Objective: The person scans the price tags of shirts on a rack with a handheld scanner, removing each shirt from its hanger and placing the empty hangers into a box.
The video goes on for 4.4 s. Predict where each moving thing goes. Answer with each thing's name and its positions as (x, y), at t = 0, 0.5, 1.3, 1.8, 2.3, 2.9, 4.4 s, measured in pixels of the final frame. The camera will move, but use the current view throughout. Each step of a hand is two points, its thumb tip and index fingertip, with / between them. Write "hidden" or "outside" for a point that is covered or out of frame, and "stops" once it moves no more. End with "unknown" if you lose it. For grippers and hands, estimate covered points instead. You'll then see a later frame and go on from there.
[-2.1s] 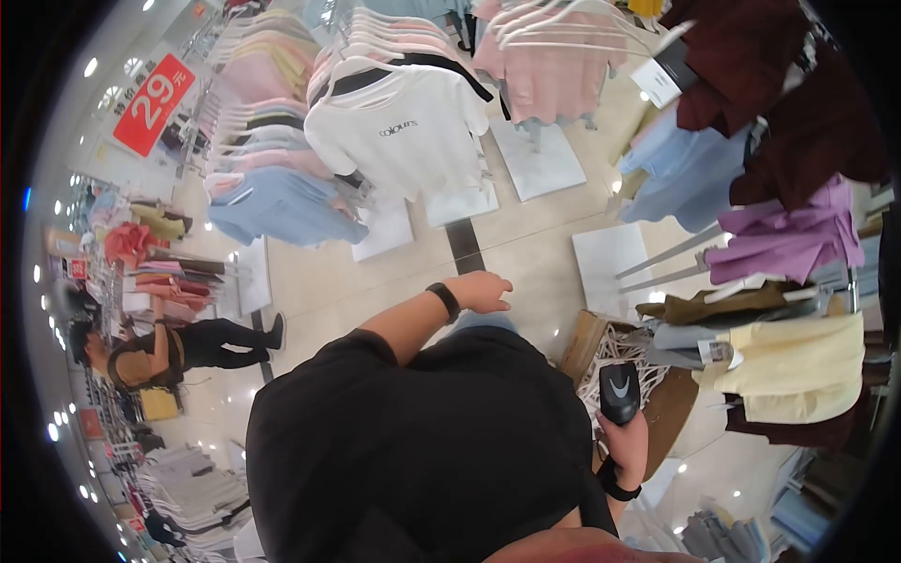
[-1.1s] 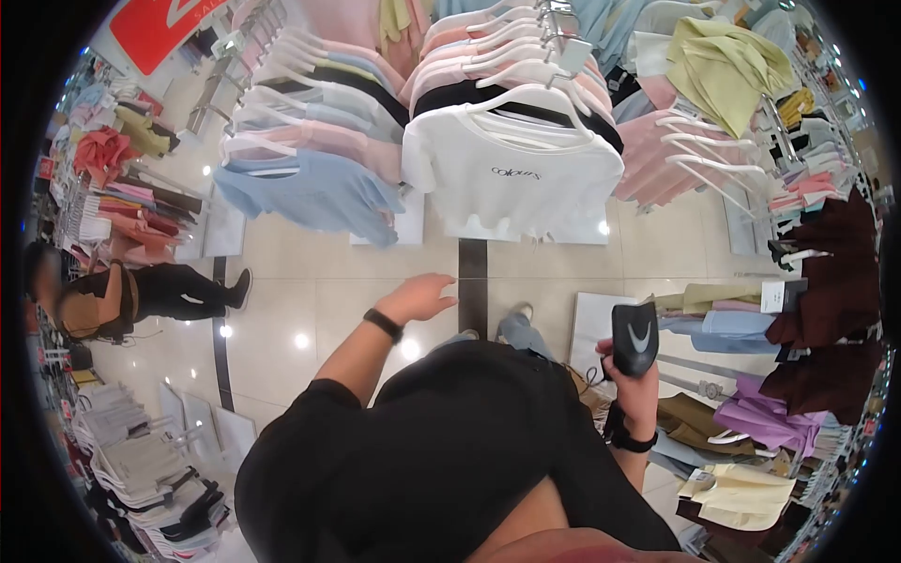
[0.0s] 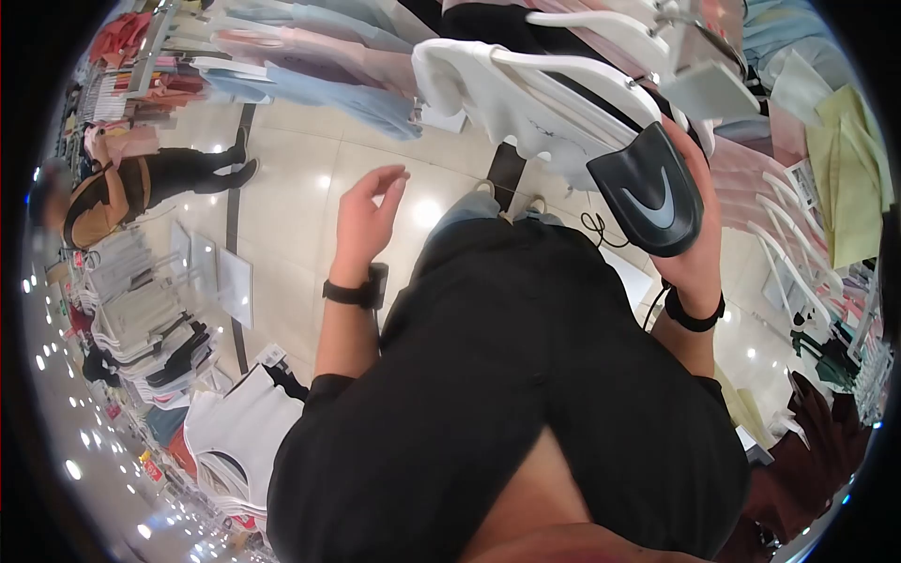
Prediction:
black handheld barcode scanner: (649, 193) (618, 185) (628, 186) (662, 236) (665, 279) (625, 291) (683, 271)
white T-shirt with lettering: (528, 113) (565, 134) (538, 119) (519, 128) (528, 147) (537, 199) (505, 180)
white plastic hanger: (598, 73) (599, 85) (608, 97) (628, 133) (629, 170) (608, 150) (636, 159)
left hand: (401, 182)/(401, 169) (503, 63)/(510, 17) (462, 24)/(468, 20) (423, 30)/(439, 39) (419, 49)/(432, 54) (481, 175)/(479, 182) (444, 131)/(443, 128)
right hand: (628, 205)/(656, 130) (594, 191)/(631, 133) (594, 191)/(640, 134) (611, 226)/(673, 173) (611, 262)/(682, 210) (588, 231)/(605, 201) (622, 275)/(664, 223)

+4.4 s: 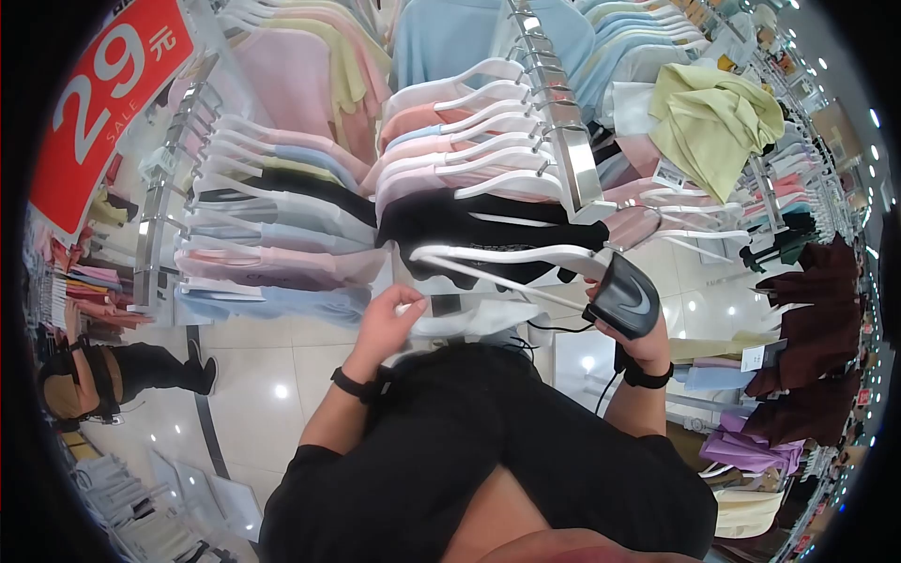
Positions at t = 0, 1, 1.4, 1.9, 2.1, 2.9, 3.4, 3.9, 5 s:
black handheld barcode scanner: (624, 297) (595, 273) (588, 347) (604, 331) (640, 311) (704, 269) (705, 286) (683, 283) (666, 288)
white T-shirt with lettering: (472, 321) (458, 322) (515, 314) (543, 297) (557, 292) (277, 123) (570, 97) (529, 59) (529, 59)
black printed T-shirt: (486, 232) (486, 232) (486, 232) (486, 232) (486, 232) (486, 232) (486, 232) (486, 232) (527, 211)
white plastic hanger: (560, 256) (532, 228) (533, 233) (533, 233) (533, 233) (533, 233) (533, 233) (533, 233) (533, 153)
white plastic hanger: (521, 183) (521, 183) (521, 183) (521, 183) (521, 183) (521, 183) (521, 183) (521, 183) (538, 138)
left hand: (423, 303)/(419, 301) (468, 319)/(467, 312) (544, 299)/(545, 294) (561, 308)/(558, 257) (569, 337)/(568, 278) (301, 45)/(274, 25) (601, 104)/(609, 48) (513, 264)/(480, 229) (506, 154)/(501, 125)
right hand: (592, 325)/(597, 280) (580, 299)/(578, 244) (572, 367)/(565, 298) (600, 352)/(579, 312) (627, 335)/(606, 280) (689, 302)/(671, 269) (687, 316)/(674, 280) (679, 300)/(651, 277) (654, 309)/(638, 281)

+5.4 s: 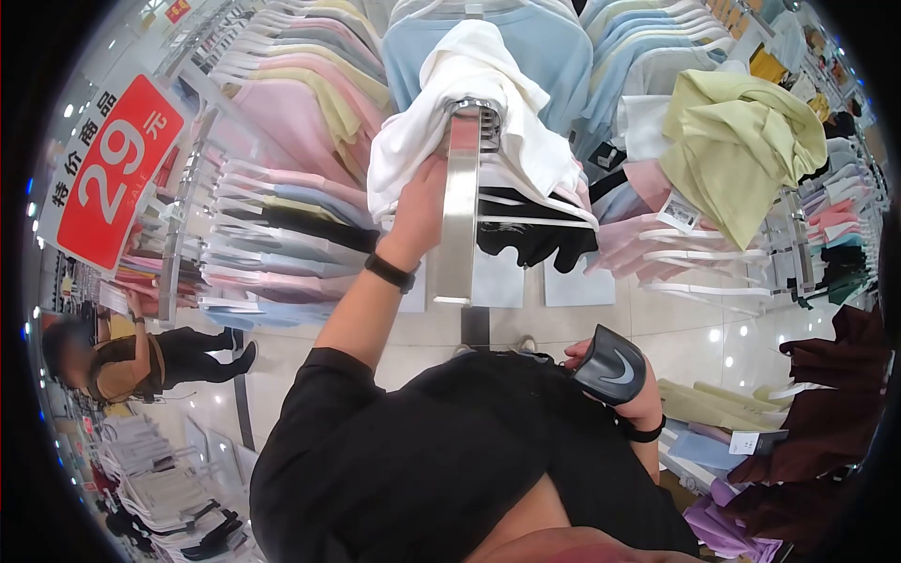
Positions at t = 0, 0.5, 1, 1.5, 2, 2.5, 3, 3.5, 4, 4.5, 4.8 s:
pale pink T-shirt with brown print: hidden hidden hidden hidden hidden hidden (533, 227) (536, 247) stops
black printed T-shirt: (518, 232) (507, 261) (508, 254) (510, 247) (510, 247) (510, 247) (513, 291) (504, 323) (478, 301) stops
white plastic hanger: (490, 197) (484, 211) (480, 243) (476, 273) stops
white plastic hanger: (487, 184) (483, 203) (482, 237) (489, 227) (498, 214) (498, 214) (485, 248) (480, 267) (473, 249) stops
white plastic hanger: hidden hidden hidden hidden hidden hidden (487, 227) (483, 239) (471, 229) (453, 218) (446, 222)
left hand: (463, 195)/(455, 167) (457, 224)/(454, 202) (456, 256)/(455, 232) (444, 230)/(445, 192) (436, 172)/(434, 151) (440, 174)/(438, 150) (440, 227)/(438, 194) (455, 254)/(457, 218) (438, 252)/(440, 204) (396, 227)/(398, 215) (380, 226)/(385, 220)

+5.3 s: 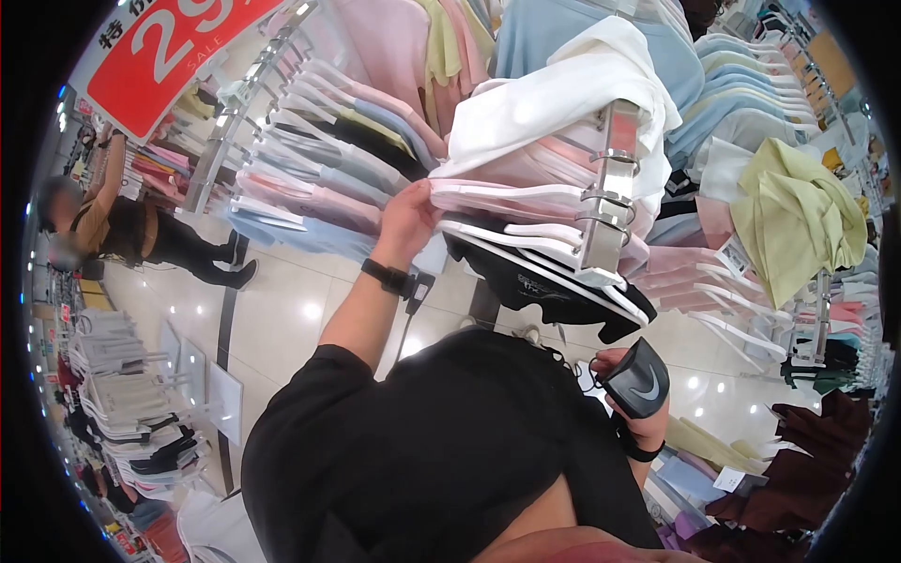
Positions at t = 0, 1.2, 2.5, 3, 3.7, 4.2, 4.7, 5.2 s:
black handheld barcode scanner: (636, 379) (573, 413) (606, 491) (655, 449) (581, 440) (511, 424) (463, 412) (503, 391)
pale pink T-shirt with brown print: (507, 201) (410, 290) (567, 438) (573, 384) (524, 464) (386, 384) (326, 359) (393, 364)
left hand: (424, 182)/(438, 178) (410, 296)/(411, 299) (546, 449)/(569, 415) (543, 403)/(550, 362) (389, 494)/(484, 471) (273, 423)/(318, 422) (214, 354)/(236, 329) (389, 359)/(401, 340)
right hand: (604, 398)/(609, 357) (553, 430)/(547, 395) (605, 517)/(604, 448) (627, 461)/(642, 431) (577, 455)/(576, 426) (513, 445)/(508, 405) (460, 430)/(452, 389) (475, 425)/(481, 372)

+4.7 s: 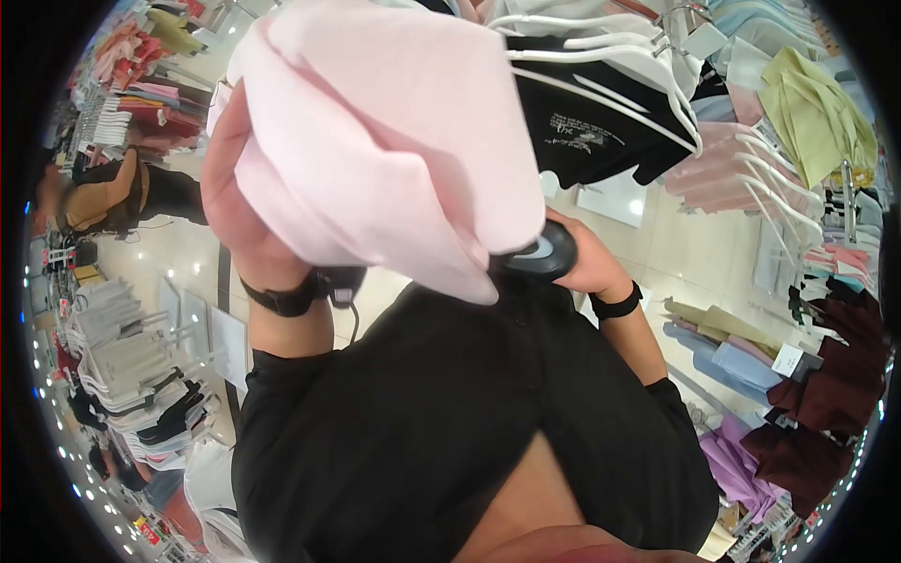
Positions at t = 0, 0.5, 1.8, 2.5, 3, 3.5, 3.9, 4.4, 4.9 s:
black handheld barcode scanner: (538, 251) (598, 201) (565, 255) (564, 261) (561, 285) (607, 255) (652, 254) (733, 272) (738, 279)
pale pink T-shirt with brown print: (387, 141) (453, 196) (431, 172) (439, 169) (520, 181) (547, 195) (513, 177) outside outside
left hand: (228, 113)/(282, 53) (441, 195)/(452, 179) (464, 178)/(460, 158) (461, 193)/(458, 166) (518, 248)/(537, 214) (529, 248)/(523, 183) (491, 180)/(502, 153) unknown
right hand: (535, 276)/(522, 222) (568, 248)/(565, 188) (546, 291)/(556, 269) (548, 295)/(558, 271) (554, 304)/(548, 241) (574, 287)/(578, 216) (638, 289)/(618, 209) (705, 294)/(705, 242) (712, 298)/(718, 252)

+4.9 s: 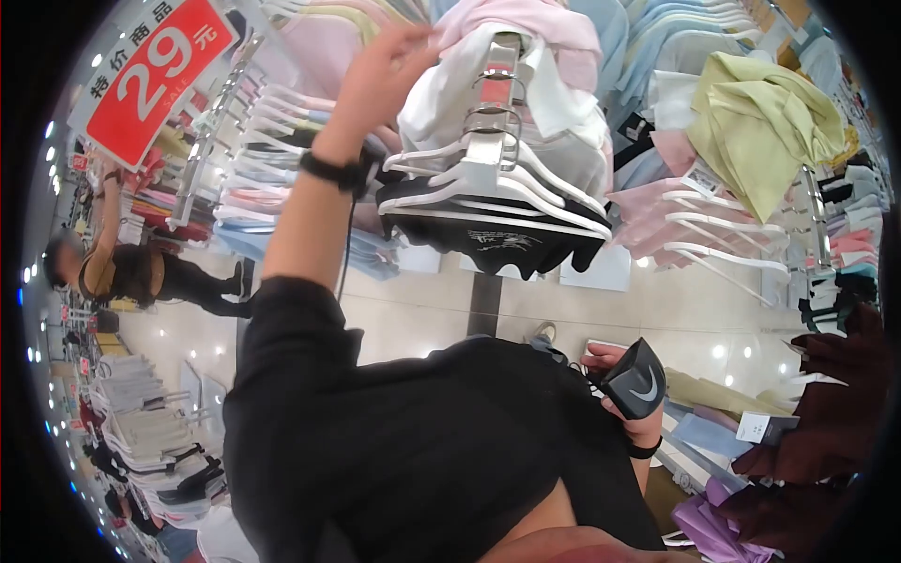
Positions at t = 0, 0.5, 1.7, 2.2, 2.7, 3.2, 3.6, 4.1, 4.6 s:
black handheld barcode scanner: (633, 380) (610, 366) (601, 378) (599, 383) (595, 384) (591, 382) (578, 392) (560, 381) (615, 389)
black printed T-shirt: (493, 236) (506, 242) (500, 232) (510, 228) (515, 232) (484, 256) (514, 323) (532, 338) (567, 331)
white plastic hanger: (486, 173) (489, 178) (491, 174) (496, 184) (499, 185) (492, 178) stops
left hand: (436, 50)/(439, 40) (430, 192)/(427, 179) (367, 197)/(384, 197) (395, 204)/(409, 206) (394, 221)/(412, 216) (441, 237)/(453, 240) (511, 291)/(520, 305) (528, 325)/(532, 315) (531, 357)/(555, 300)
right hand: (598, 406)/(606, 357) (582, 387)/(574, 347) (580, 397)/(577, 358) (577, 405)/(575, 368) (579, 404)/(574, 371) (576, 401)/(570, 366) (562, 405)/(568, 331) (561, 401)/(559, 360) (585, 409)/(594, 357)

